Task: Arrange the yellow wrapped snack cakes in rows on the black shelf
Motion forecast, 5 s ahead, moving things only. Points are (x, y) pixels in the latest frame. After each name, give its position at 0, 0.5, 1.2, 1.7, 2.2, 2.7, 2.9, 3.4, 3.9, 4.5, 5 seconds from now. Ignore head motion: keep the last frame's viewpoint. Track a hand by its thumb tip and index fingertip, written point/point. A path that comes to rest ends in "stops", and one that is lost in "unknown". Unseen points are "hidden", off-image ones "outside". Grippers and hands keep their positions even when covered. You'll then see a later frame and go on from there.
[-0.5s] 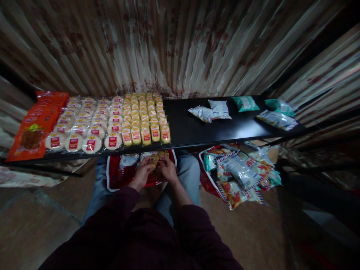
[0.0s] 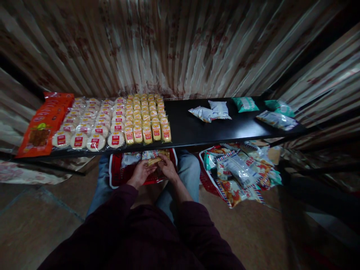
yellow wrapped snack cake: (154, 161) (151, 161) (150, 160) (149, 161) (151, 163) (151, 162) (152, 163) (158, 164) (158, 165) (155, 164) (152, 168)
left hand: (148, 162)/(152, 161) (144, 160)/(151, 160) (138, 158)/(144, 159) (147, 161)/(144, 160) (149, 162)/(147, 161) (150, 162)/(148, 161) (151, 162)/(149, 161) (156, 163)/(154, 161) (157, 163)/(153, 162) (154, 163)/(153, 161) (150, 164)/(150, 162)
right hand: (160, 163)/(157, 155) (157, 160)/(157, 155) (155, 163)/(154, 157) (153, 165)/(153, 164) (154, 164)/(153, 161) (154, 165)/(153, 161) (155, 166)/(154, 161) (161, 165)/(159, 161) (165, 164)/(162, 160) (161, 166)/(157, 163) (159, 168)/(156, 165)

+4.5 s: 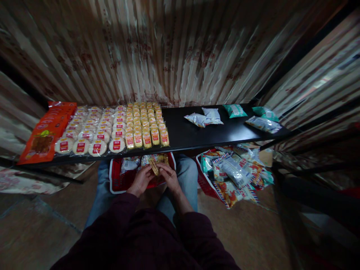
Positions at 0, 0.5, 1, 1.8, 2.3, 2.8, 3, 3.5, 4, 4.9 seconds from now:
yellow wrapped snack cake: (155, 167) (152, 172) (151, 170) (156, 169) (172, 156) (182, 121) (180, 112) (173, 101) (169, 102) (163, 104)
left hand: (154, 166)/(153, 165) (150, 168)/(150, 166) (149, 168)/(150, 165) (153, 169)/(154, 164) (169, 161)/(171, 156) (182, 127)/(184, 123) (180, 117)/(184, 116) (171, 107)/(175, 108) (165, 102)/(167, 102) (162, 100)/(162, 105)
right hand: (161, 169)/(157, 166) (158, 170)/(155, 168) (158, 169)/(155, 168) (155, 173)/(157, 165) (172, 162)/(172, 156) (183, 125)/(183, 124) (182, 116)/(181, 116) unknown

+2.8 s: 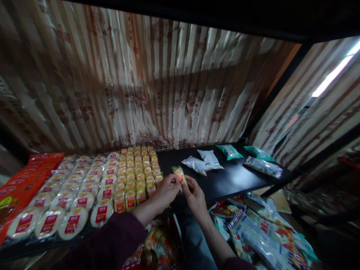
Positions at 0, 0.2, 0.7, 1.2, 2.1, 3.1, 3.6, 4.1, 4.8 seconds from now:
yellow wrapped snack cake: (179, 176) (176, 163) (168, 149) (163, 147) (157, 149) (156, 149) stops
left hand: (181, 185)/(182, 178) (177, 169)/(180, 168) (166, 155)/(170, 156) (159, 147)/(161, 147) (155, 145)/(156, 150) (153, 150)/(154, 153) (165, 172)/(170, 171) (156, 251)/(158, 248) unknown
right hand: (182, 181)/(180, 177) (178, 167)/(177, 165) unknown

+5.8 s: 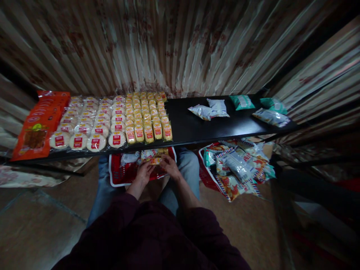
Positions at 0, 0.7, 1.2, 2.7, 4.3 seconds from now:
yellow wrapped snack cake: (156, 160) (157, 160) (157, 158) (154, 158) (164, 167)
left hand: (152, 163)/(149, 161) (155, 164)/(152, 163) (157, 163)/(155, 162) (154, 164)/(152, 159) (164, 175)/(166, 168)

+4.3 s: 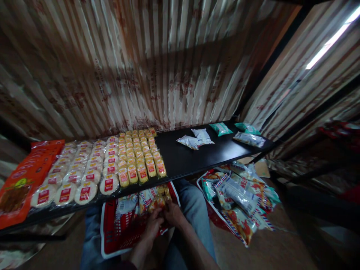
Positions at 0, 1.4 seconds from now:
yellow wrapped snack cake: (161, 209) (175, 160)
left hand: (162, 221)/(163, 210) (176, 172)/(176, 161)

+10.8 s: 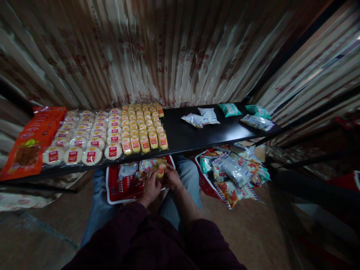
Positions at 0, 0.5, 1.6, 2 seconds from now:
yellow wrapped snack cake: (160, 172) (157, 168) (152, 168) (152, 173)
left hand: (157, 181)/(161, 172) (155, 177)/(155, 167) (157, 175)/(155, 169) (152, 177)/(150, 171)
right hand: (163, 167)/(165, 164) (160, 170)/(161, 168) (158, 172)/(157, 168) (157, 172)/(156, 169)

